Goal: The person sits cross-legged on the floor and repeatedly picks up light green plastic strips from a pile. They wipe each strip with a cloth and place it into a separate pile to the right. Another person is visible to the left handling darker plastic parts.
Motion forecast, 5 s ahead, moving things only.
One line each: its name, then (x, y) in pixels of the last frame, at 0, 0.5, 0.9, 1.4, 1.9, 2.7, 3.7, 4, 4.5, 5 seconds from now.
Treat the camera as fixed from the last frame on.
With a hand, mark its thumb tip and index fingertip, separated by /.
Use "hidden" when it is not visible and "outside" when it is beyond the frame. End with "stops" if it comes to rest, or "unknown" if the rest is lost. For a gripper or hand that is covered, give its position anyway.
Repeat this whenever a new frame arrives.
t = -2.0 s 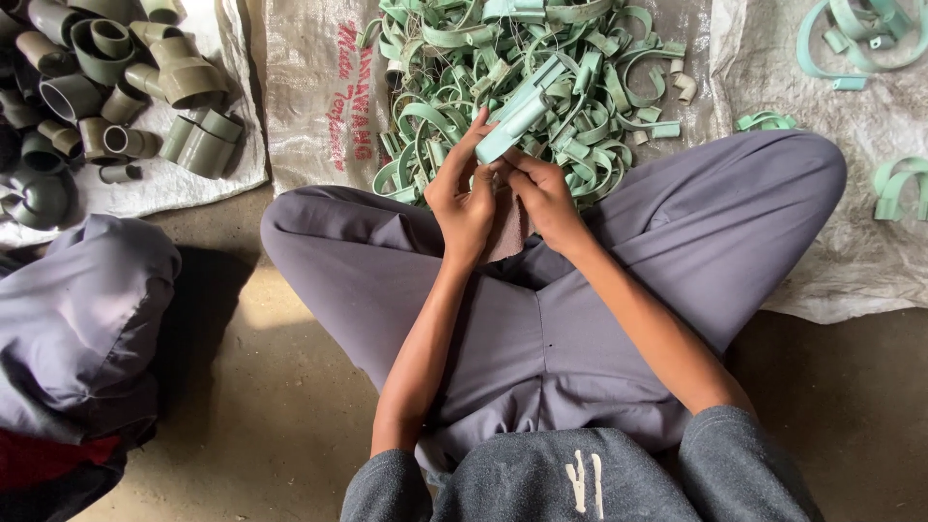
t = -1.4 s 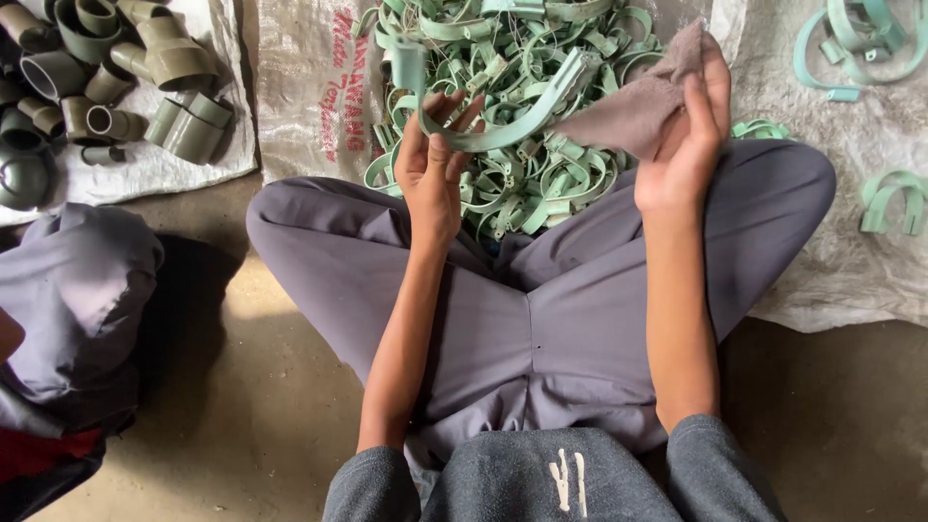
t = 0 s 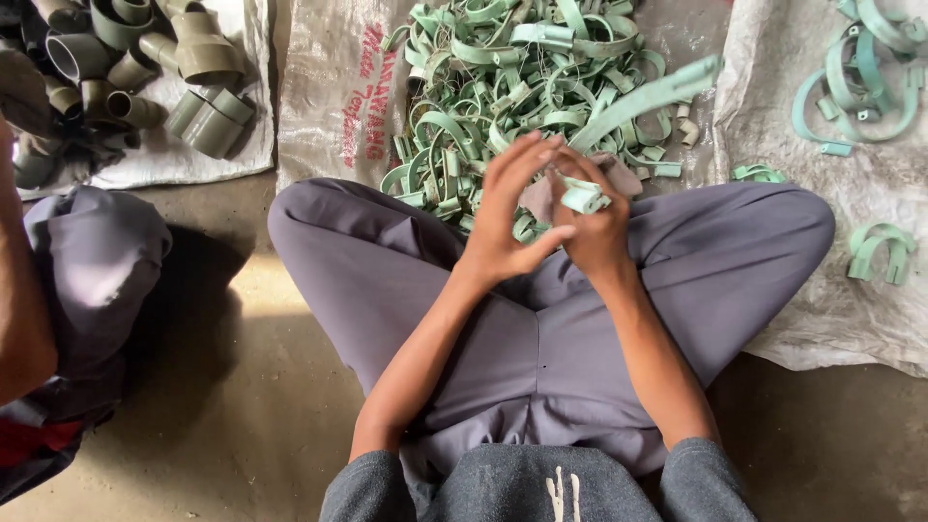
pinkish-brown cloth: (580, 186) (570, 183) (557, 167) (541, 185) (541, 174) (561, 180) (564, 157) (601, 141) (568, 177) (605, 156)
light green curved plastic strip: (616, 123) (589, 136) (571, 136) (563, 139) (556, 132) (571, 139) (546, 118) (540, 125) (486, 94) (533, 159)
left hand: (581, 231)/(552, 148) (536, 186)/(547, 171) (506, 180)/(514, 161) (505, 178)/(509, 161) (519, 171)/(519, 151) (525, 175)/(526, 152) (505, 162)/(510, 150) (499, 159)/(506, 149) (456, 160)/(470, 146) (478, 158)/(488, 136)
right hand: (552, 168)/(549, 155) (522, 177)/(503, 153) (544, 169)/(507, 140) (540, 180)/(518, 163) (519, 184)/(505, 164) (538, 185)/(513, 160) (564, 162)/(543, 125) (602, 145)/(598, 107) (578, 173)/(535, 166) (628, 144)/(622, 122)

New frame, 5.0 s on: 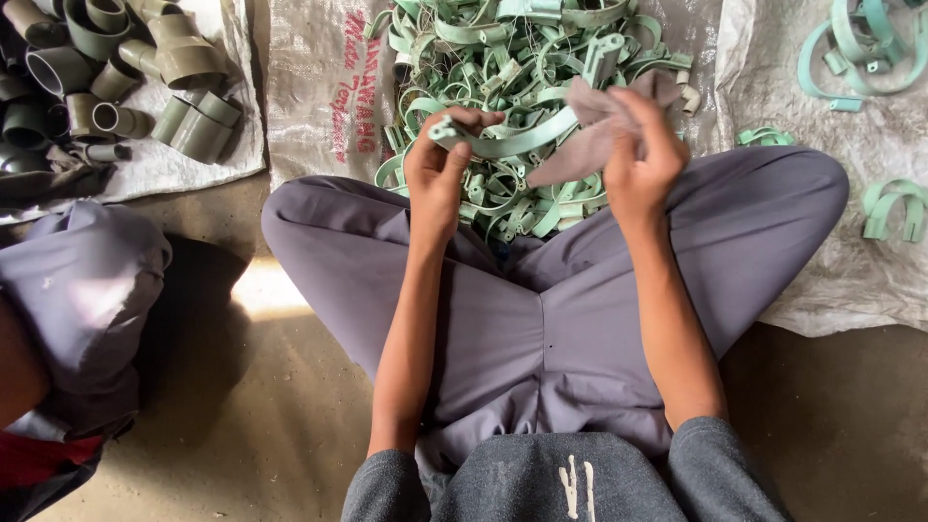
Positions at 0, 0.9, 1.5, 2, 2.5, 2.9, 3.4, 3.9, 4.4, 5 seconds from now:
pinkish-brown cloth: (602, 130) (623, 126) (576, 122) (570, 130) (575, 124) (553, 139) (601, 130) (578, 138) (593, 131) outside
light green curved plastic strip: (525, 139) (530, 111) (534, 133) (527, 142) (525, 129) (515, 143) (511, 197) (515, 189) (543, 185) (927, 43)
left hand: (466, 143)/(476, 118) (495, 147)/(502, 123) (529, 172)/(530, 140) (522, 172)/(527, 141) (512, 167)/(519, 136) (509, 168)/(512, 130) (433, 134)/(453, 108) (448, 131)/(461, 96) (531, 173)/(520, 90) (529, 133)/(540, 81)
right hand: (625, 116)/(617, 93) (639, 110)/(633, 84) (563, 129)/(559, 111) (533, 151)/(522, 136) (541, 131)/(538, 116) (533, 159)/(518, 150) (620, 96)/(613, 92) (589, 114)/(584, 88) (589, 107)/(583, 99) outside

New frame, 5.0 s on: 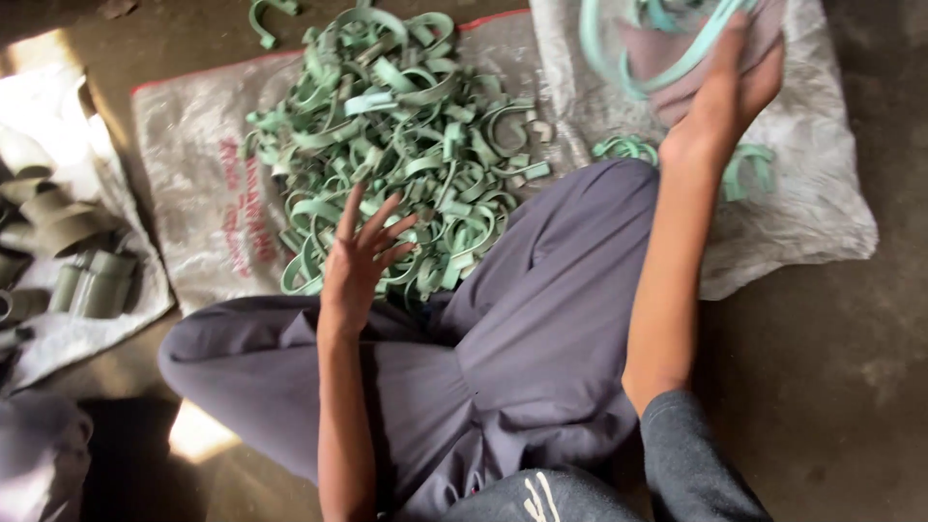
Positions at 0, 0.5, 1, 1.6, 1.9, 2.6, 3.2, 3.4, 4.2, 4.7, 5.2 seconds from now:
pinkish-brown cloth: (696, 61) (659, 157) (552, 89) (348, 110) (353, 108) (322, 50) (336, 190) (357, 221) (402, 208) (440, 187) (472, 152)
light green curved plastic strip: (667, 65) (623, 50) stops
light green curved plastic strip: (371, 103) (371, 103) (371, 103) (371, 103) (358, 106) (357, 11) (309, 140) (333, 176) (360, 196) (405, 188) (440, 113)
left hand: (342, 244)/(359, 186) (370, 220)/(380, 181) (347, 225)/(349, 192) (308, 241)/(317, 203) (322, 248)/(322, 212) (333, 246)/(335, 215) (307, 251)/(287, 225) (346, 243)/(326, 213) (383, 234)/(374, 222) (310, 230)/(329, 235) (325, 228)/(329, 228)
right hand: (744, 24)/(755, 3) (669, 155)/(672, 159) (563, 62)/(566, 45) (334, 121)/(332, 107) (369, 125)/(354, 112) (305, 19)/outside (330, 192)/(321, 165) (355, 215)/(351, 193) (392, 210)/(385, 204) (420, 199)/(419, 189) (492, 152)/(488, 136)

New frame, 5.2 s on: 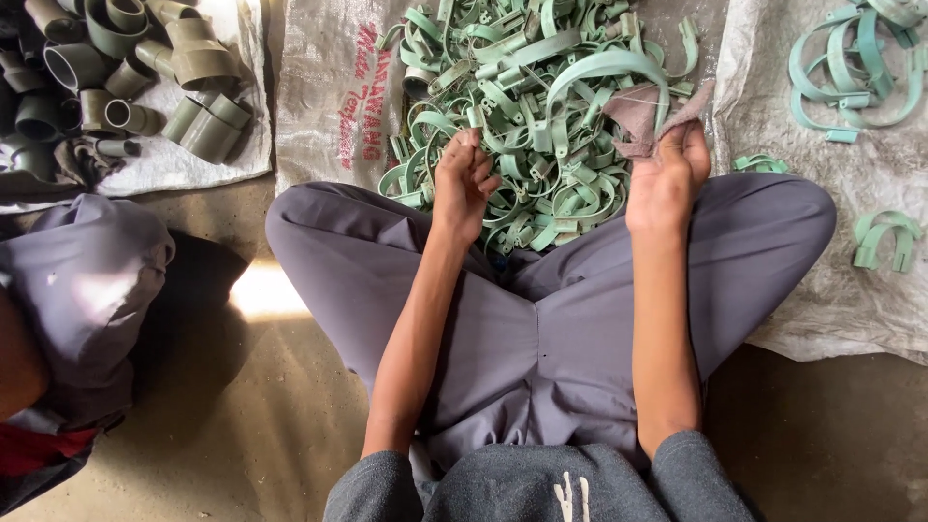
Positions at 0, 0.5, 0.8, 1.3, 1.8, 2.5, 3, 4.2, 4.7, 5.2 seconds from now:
pinkish-brown cloth: (652, 113) (660, 112) (614, 132) (654, 137) (540, 212) (558, 238) (570, 195) (518, 339) (536, 286) (607, 126)
light green curved plastic strip: (606, 65) (648, 35) (554, 88) (462, 99) (504, 135) (490, 129) (471, 112) (375, 116) (286, 127) (402, 116)
left hand: (472, 141)/(477, 142) (481, 139)/(492, 137) (458, 139)/(473, 124) (432, 146)/(422, 118) (489, 171)/(476, 140) (456, 149)/(447, 125) (433, 142)/(421, 120) (350, 207)/(339, 165) (284, 186)/(301, 155) (374, 160)/(417, 152)
right hand: (676, 119)/(679, 101) (683, 114)/(680, 105) (638, 120)/(632, 111) (698, 108)/(679, 109) (551, 150)/(553, 143) (533, 187)/(536, 190) (570, 153)/(567, 157) (508, 296)/(497, 305) (529, 246)/(527, 248) (612, 119)/(629, 71)

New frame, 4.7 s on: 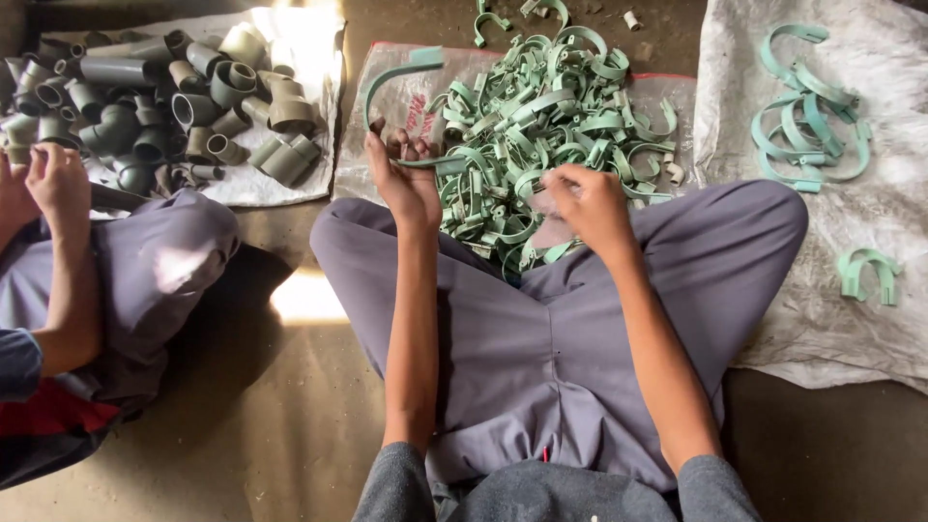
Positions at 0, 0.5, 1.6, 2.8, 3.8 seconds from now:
pinkish-brown cloth: (552, 215) (601, 94) (516, 173) (533, 159) (520, 166)
light green curved plastic strip: (377, 101) (457, 99) (482, 105) (485, 96) (491, 100)
left hand: (370, 137)/(382, 124) (435, 127)/(466, 126) (452, 121)/(493, 135) (452, 118)/(472, 107) (464, 118)/(478, 109)
right hand: (548, 178)/(546, 184) (604, 83)/(614, 62) (510, 183)/(505, 163) (519, 155)/(513, 145) (523, 156)/(505, 166)

